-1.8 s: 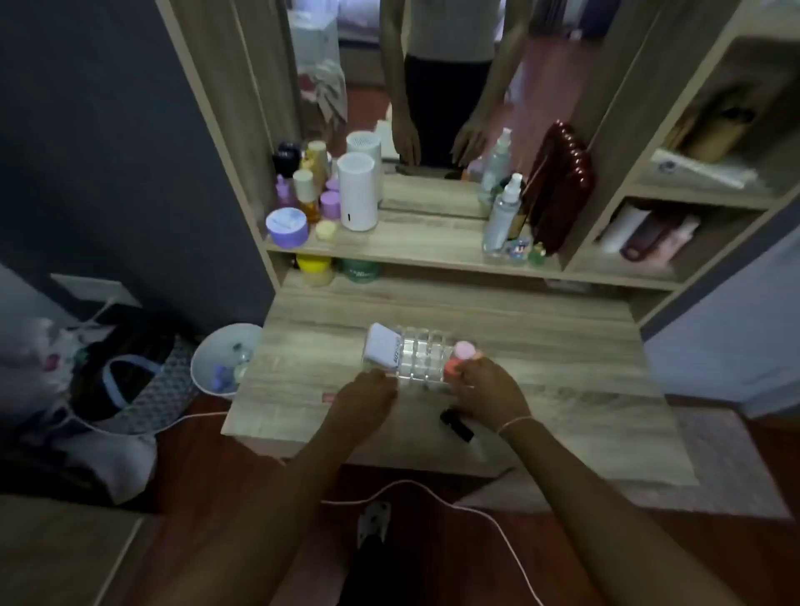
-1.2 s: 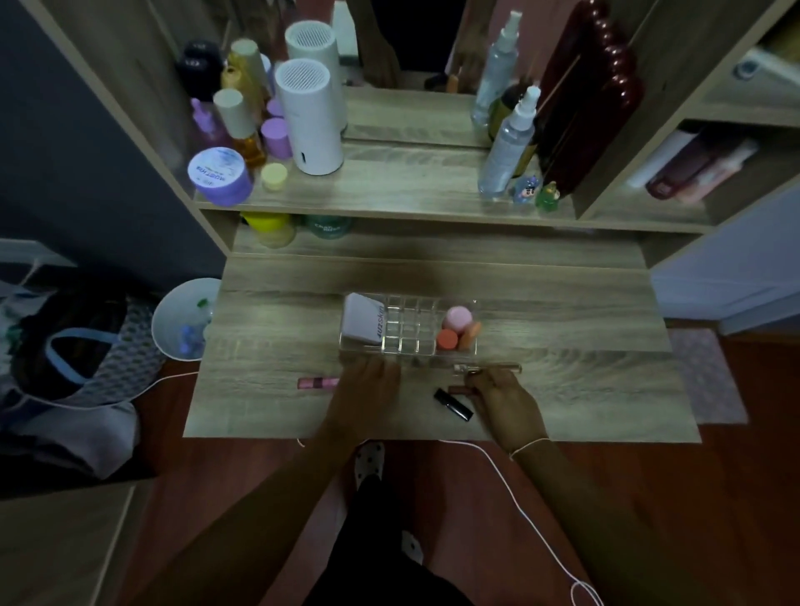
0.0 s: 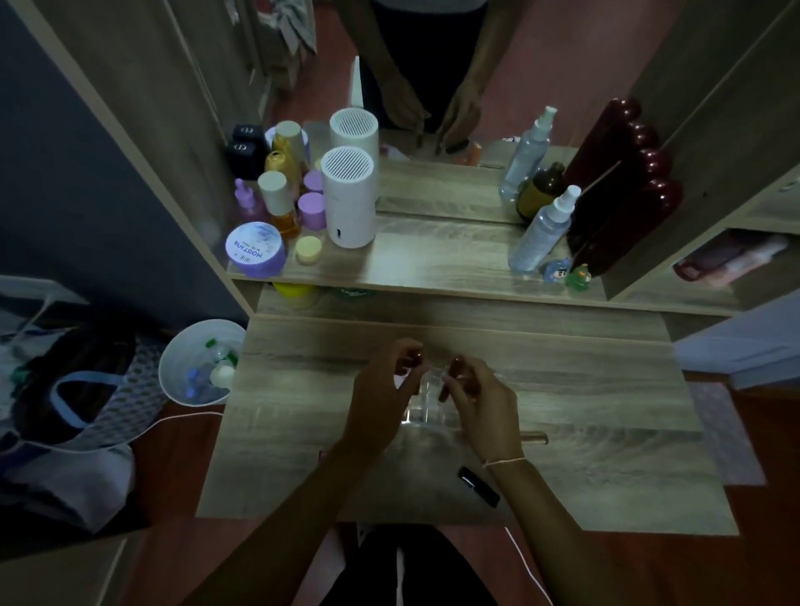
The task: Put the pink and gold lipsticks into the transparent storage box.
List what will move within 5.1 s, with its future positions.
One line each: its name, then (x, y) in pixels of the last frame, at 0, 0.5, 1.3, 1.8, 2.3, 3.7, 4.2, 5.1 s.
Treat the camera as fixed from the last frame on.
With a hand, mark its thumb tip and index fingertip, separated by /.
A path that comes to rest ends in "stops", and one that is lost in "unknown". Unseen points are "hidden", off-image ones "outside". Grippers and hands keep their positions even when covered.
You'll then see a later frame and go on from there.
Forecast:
pink lipstick: (322, 455) (322, 455) (322, 455) (322, 455) (322, 455) (399, 459) (427, 443) (390, 402)
gold lipstick: (530, 437) (530, 437) (530, 437) (530, 437) hidden (537, 467) (527, 434) (467, 370)
left hand: (427, 365)/(423, 346) (427, 370)/(425, 359) (435, 373)/(431, 364) (436, 378)/(424, 353) (416, 383)/(401, 352) (407, 469)/(404, 459) (444, 449)/(435, 453) (410, 406)/(405, 397)
right hand: (446, 381)/(452, 357) (442, 377)/(443, 367) (439, 381)/(439, 368) (440, 378)/(443, 363) (480, 408)/(489, 372) (553, 485)/(548, 474) (523, 448)/(532, 436) (457, 380)/(460, 372)

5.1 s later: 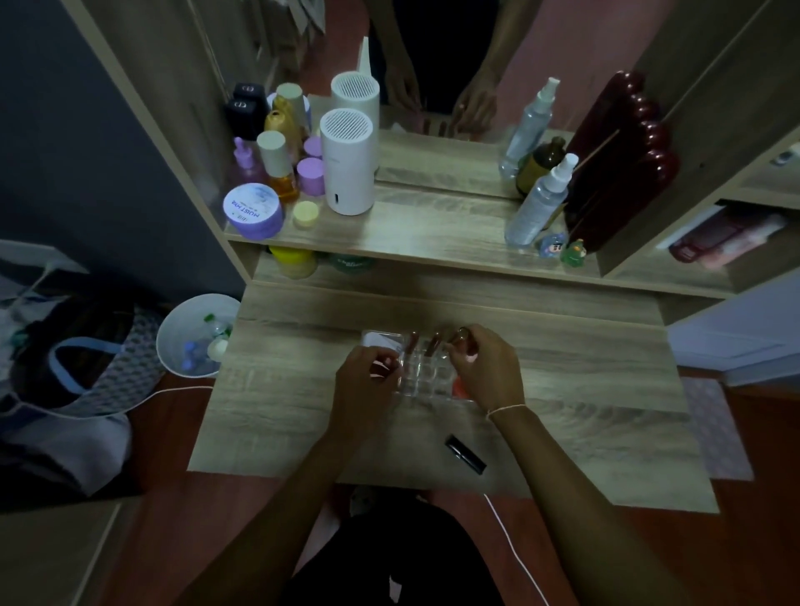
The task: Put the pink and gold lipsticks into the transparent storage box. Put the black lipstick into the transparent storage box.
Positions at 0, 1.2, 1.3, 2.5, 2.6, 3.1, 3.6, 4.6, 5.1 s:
pink lipstick: (381, 367) (412, 363) stops
black lipstick: (466, 455) (466, 455) (466, 455) (466, 454) (466, 455) (475, 440) (443, 394) (439, 369) (435, 365)
left hand: (400, 371)/(396, 362) (416, 361)/(414, 355) (416, 359)/(414, 354) (418, 456)/(414, 431) (415, 455)/(415, 428) (416, 458)/(418, 424) (377, 442)/(364, 407) (372, 423)/(358, 398) (370, 426)/(359, 395)
right hand: (448, 349)/(452, 342) (465, 371)/(466, 352) (463, 375)/(465, 355) (457, 464)/(471, 432) (458, 469)/(470, 437) (470, 447)/(475, 435) (433, 408)/(445, 382) (436, 383)/(433, 361) (436, 379)/(435, 360)

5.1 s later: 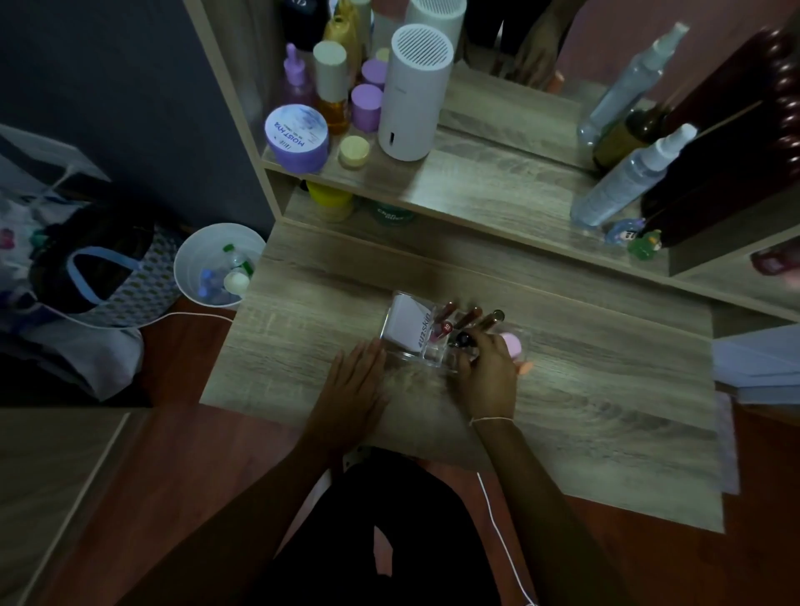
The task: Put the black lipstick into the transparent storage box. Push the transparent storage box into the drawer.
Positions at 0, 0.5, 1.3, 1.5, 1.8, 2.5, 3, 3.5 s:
left hand: (390, 392)/(381, 358) (388, 398)/(382, 357) (386, 392)/(375, 349) (384, 385)/(374, 342) (384, 388)/(374, 344) (385, 394)/(378, 348) (397, 392)/(390, 346) (463, 388)/(453, 344)
right hand: (465, 355)/(466, 335) (461, 346)/(465, 338) (472, 403)/(481, 383) (474, 419)/(497, 388) (471, 421)/(492, 389) (471, 407)/(521, 381) (484, 408)/(529, 387) (550, 407)/(586, 388)

